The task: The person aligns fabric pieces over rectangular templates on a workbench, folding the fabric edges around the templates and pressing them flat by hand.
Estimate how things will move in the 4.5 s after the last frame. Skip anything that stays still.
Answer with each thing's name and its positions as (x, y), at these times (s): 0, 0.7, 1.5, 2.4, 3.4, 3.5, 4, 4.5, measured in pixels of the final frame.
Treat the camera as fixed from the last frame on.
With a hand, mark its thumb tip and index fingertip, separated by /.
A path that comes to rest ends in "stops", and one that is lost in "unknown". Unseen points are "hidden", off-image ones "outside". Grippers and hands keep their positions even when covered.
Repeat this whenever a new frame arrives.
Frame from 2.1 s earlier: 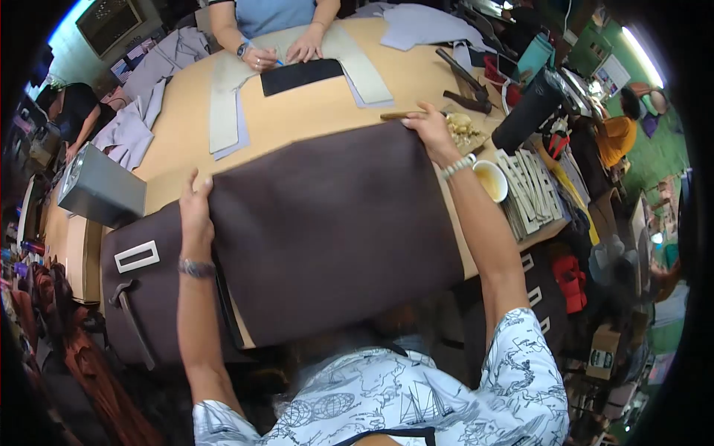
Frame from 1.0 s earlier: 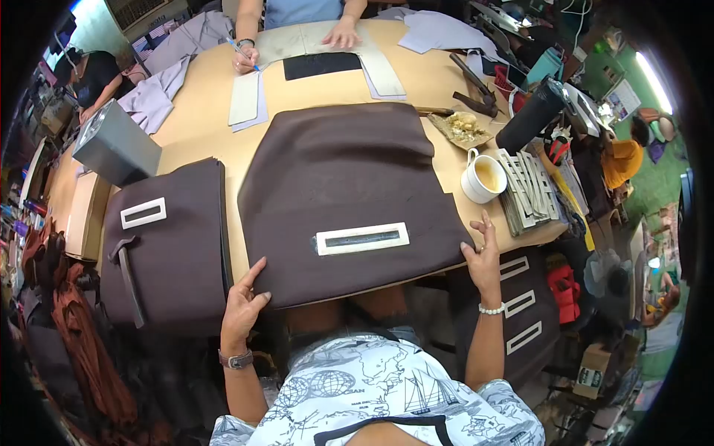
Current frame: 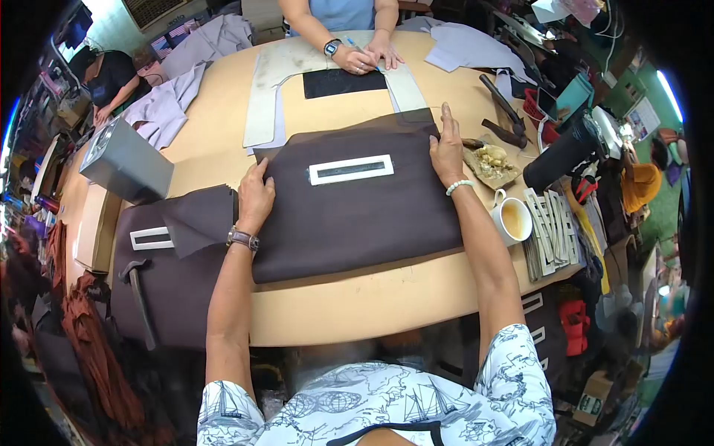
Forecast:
dark brown fabric panel with white rectangular frame: (355, 206) (350, 198) (360, 209) (375, 264) (523, 357) (518, 363) (523, 350) (506, 356)
left hand: (268, 178)/(265, 160) (266, 168)/(257, 147) (311, 294)/(298, 263) (298, 365)/(303, 351) (469, 350)/(478, 338) (475, 352)/(486, 336) (479, 338)/(488, 310) (461, 348)/(465, 329)
right hand: (435, 136)/(447, 102) (422, 117)/(439, 87) (404, 270)/(425, 235) (458, 253)/(504, 247) (563, 358)/(581, 362) (559, 358)/(578, 362) (557, 350)/(576, 352) (571, 327)/(588, 340)

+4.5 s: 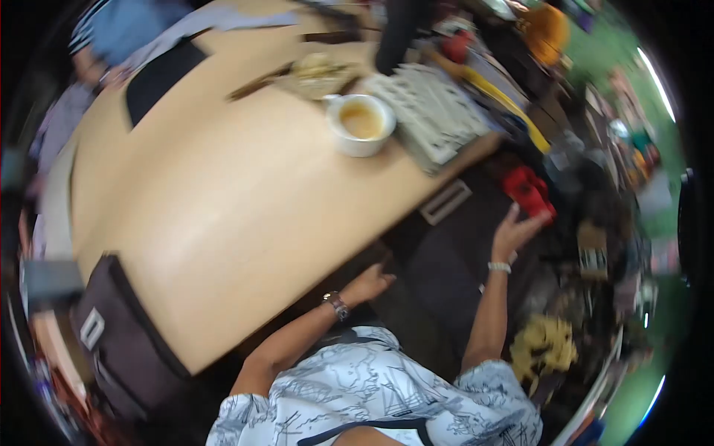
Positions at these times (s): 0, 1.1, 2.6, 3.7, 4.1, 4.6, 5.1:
dark brown fabric panel with white rectangular frame: (123, 340) (120, 349) (246, 280) (269, 260) (260, 262) stops
left hand: (393, 279)/(390, 256) (127, 335)/(124, 334) (212, 319)/(183, 297) (223, 316)/(196, 294) unknown
right hand: (517, 204)/(548, 210) (127, 313)/(106, 281) (324, 204)/(345, 153) (370, 169)/(352, 154) (309, 246)/(276, 226) (303, 236)/(279, 206) (291, 251)/(263, 222)

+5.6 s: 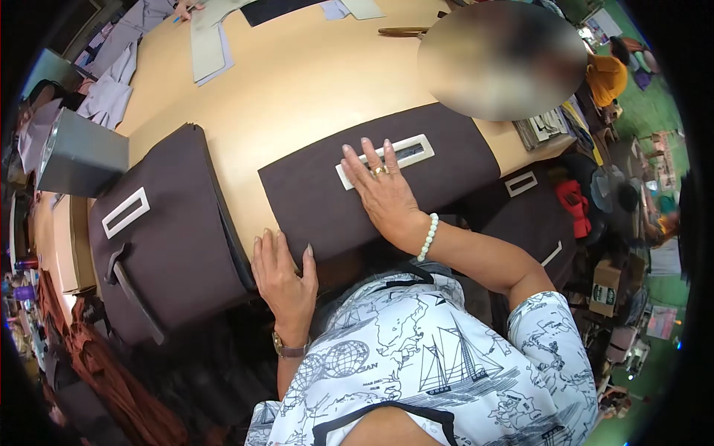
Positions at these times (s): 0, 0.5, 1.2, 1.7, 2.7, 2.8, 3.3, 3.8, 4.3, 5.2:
dark brown fabric panel with white rectangular frame: (374, 181) (378, 182) (313, 150) (322, 145) (349, 132) (344, 123) (326, 100) (317, 103) (334, 87) (356, 97)
left hand: (304, 252)/(280, 234) (302, 248)/(289, 241) (189, 70)/(186, 66) unknown

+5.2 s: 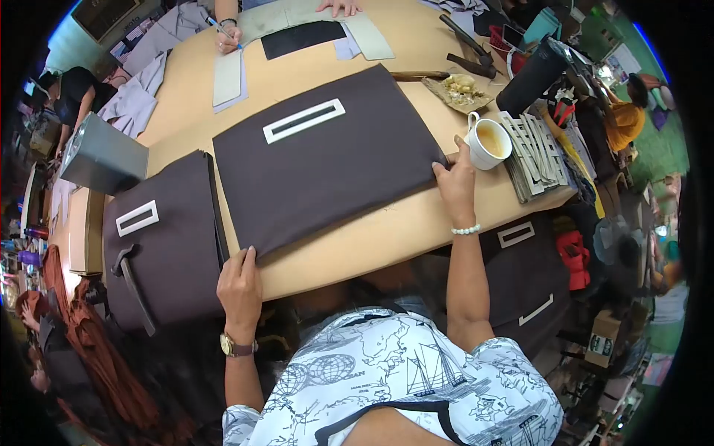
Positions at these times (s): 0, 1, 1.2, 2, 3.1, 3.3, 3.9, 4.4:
dark brown fabric panel with white rectangular frame: (329, 156) (463, 229) (506, 247) (515, 302) (499, 317) stops
dark brown fabric panel with white rectangular frame: (165, 245) (165, 245) (165, 245) (165, 245) (159, 255) (157, 255) (154, 258) (166, 264)
left hand: (251, 266)/(250, 248) (316, 257)/(314, 222) (406, 277)/(413, 253) (477, 297)/(486, 278) (206, 241)/(194, 234) (208, 242)/(198, 237) (187, 242)/(187, 243) (129, 283)/(116, 270)
right hand: (436, 167)/(460, 139) (521, 220)/(557, 216) (564, 266)/(586, 268) (561, 302)/(573, 315) (304, 191)/(303, 156) (245, 213)/(234, 176) (192, 226)/(196, 176) (185, 219)/(193, 169)

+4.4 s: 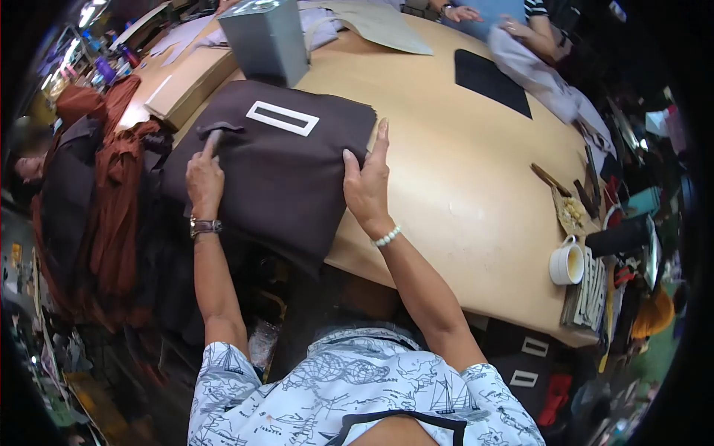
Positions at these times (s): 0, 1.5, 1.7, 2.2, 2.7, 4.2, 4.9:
dark brown fabric panel with white rectangular frame: (279, 173) (468, 263) (466, 264) (463, 262) (461, 263) (457, 261) (475, 258)
metal claw hammer: (207, 158) (285, 165) stops
left hand: (214, 159)/(211, 138) (421, 270)/(423, 227) (417, 274)/(419, 232) unknown
right hand: (351, 154)/(391, 123) (565, 261)/(576, 266) (576, 285)/(581, 276) (503, 292)/(497, 261) (498, 284)/(509, 258) (441, 270)/(433, 243) (538, 277)/(555, 261)

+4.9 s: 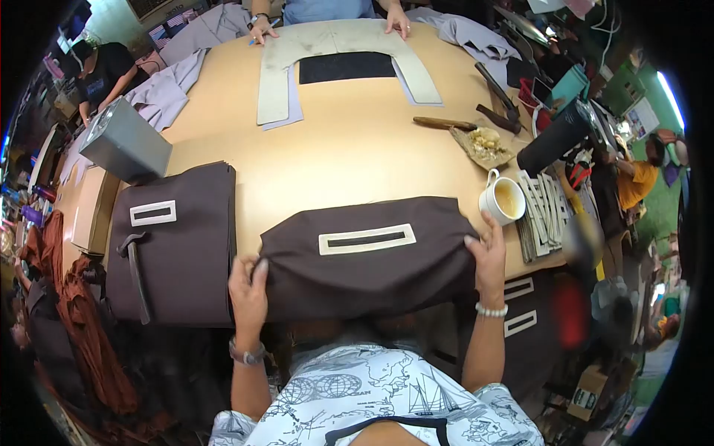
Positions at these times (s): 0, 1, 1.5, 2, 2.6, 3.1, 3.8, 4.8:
dark brown fabric panel with white rectangular frame: (368, 262) (338, 141) (358, 224) (345, 188) (345, 183) (356, 188) (361, 195) (389, 280)
left hand: (264, 262)/(261, 257) (237, 196)/(227, 162) (272, 263)/(273, 243) (263, 150)/(266, 138) (268, 142)/(260, 123) (345, 264)/(344, 232) (263, 264)/(267, 247) (311, 369)/(324, 360)
right hand: (463, 240)/(479, 210) (468, 166)/(488, 133) (458, 232)/(480, 199) (424, 121)/(438, 88) (416, 104)/(435, 78) (333, 258)/(349, 218) (448, 216)/(476, 195) (480, 263)/(513, 267)

